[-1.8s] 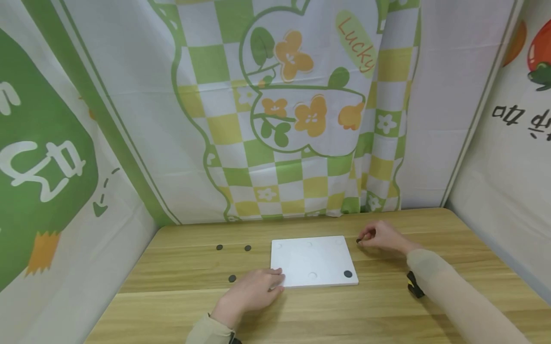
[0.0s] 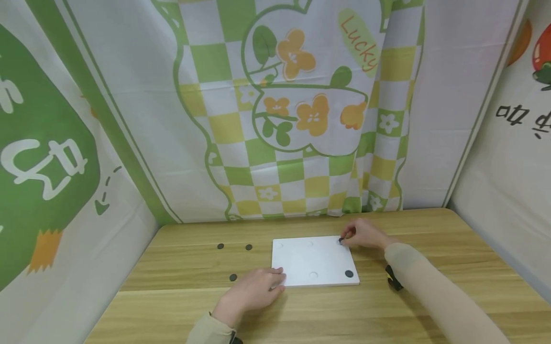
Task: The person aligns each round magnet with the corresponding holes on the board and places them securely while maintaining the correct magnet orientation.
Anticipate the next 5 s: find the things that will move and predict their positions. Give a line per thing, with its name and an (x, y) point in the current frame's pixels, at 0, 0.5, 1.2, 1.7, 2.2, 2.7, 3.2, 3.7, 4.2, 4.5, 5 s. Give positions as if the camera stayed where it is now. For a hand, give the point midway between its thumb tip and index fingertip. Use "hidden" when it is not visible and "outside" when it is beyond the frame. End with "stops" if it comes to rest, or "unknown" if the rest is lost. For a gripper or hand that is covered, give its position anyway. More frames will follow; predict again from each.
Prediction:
right hand: (333, 239) (332, 240) (331, 240) (331, 240) (331, 240) (334, 240) (337, 238) (343, 237) (348, 237) (351, 237) (355, 237)

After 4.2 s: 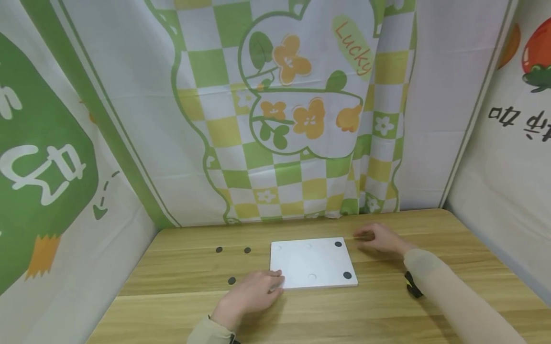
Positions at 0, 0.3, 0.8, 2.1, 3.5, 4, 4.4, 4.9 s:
right hand: (346, 239) (349, 238) (353, 239) (365, 239) stops

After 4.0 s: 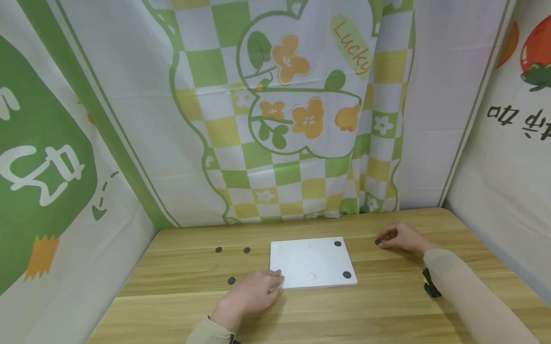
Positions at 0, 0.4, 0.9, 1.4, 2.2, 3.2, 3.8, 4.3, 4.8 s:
round black magnet: (378, 242) (378, 242) (377, 241) (377, 242) (376, 241) (366, 239) (359, 239) (353, 238) (346, 237)
right hand: (368, 239) (368, 240) (368, 240) (367, 240) (367, 239) (358, 238) (350, 238) (345, 238) (339, 237)

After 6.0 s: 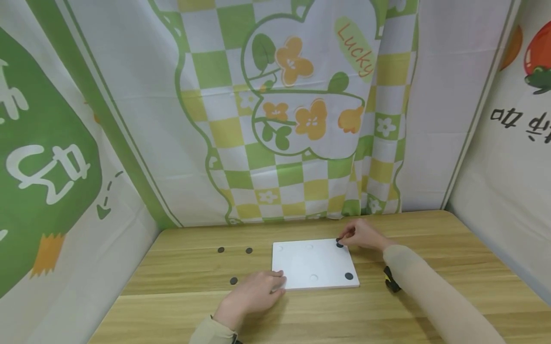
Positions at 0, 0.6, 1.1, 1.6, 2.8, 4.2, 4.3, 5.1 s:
round black magnet: (338, 240) (333, 240) (329, 239) (325, 240) (315, 242) (308, 245) stops
right hand: (331, 239) (325, 239) (321, 238) (317, 239) (308, 241) (302, 243) stops

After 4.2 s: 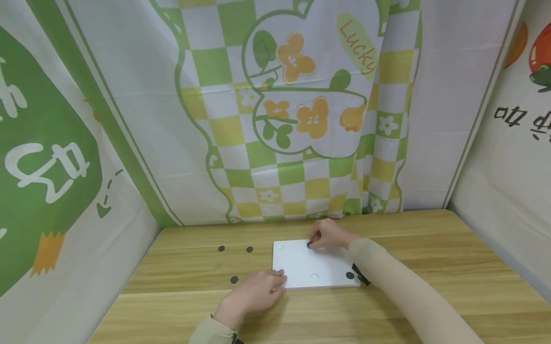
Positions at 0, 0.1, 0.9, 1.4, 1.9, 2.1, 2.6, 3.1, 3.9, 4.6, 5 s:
right hand: (302, 242) (302, 242) (302, 243) (302, 242) (302, 242) (302, 243) (302, 242) (304, 239) (313, 240) (318, 246) (319, 252)

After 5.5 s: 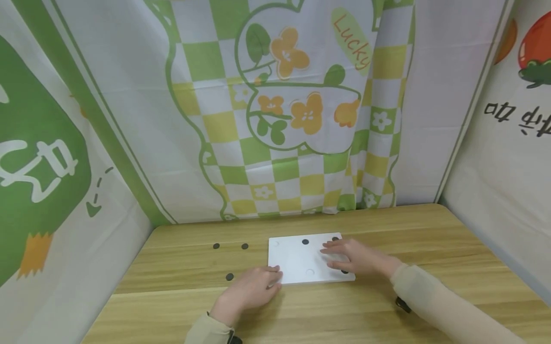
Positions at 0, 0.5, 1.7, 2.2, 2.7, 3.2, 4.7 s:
left hand: (275, 276) (275, 276) (274, 276) (274, 276) (274, 276) (274, 276) (259, 272)
right hand: (316, 254) (319, 261) (326, 272) stops

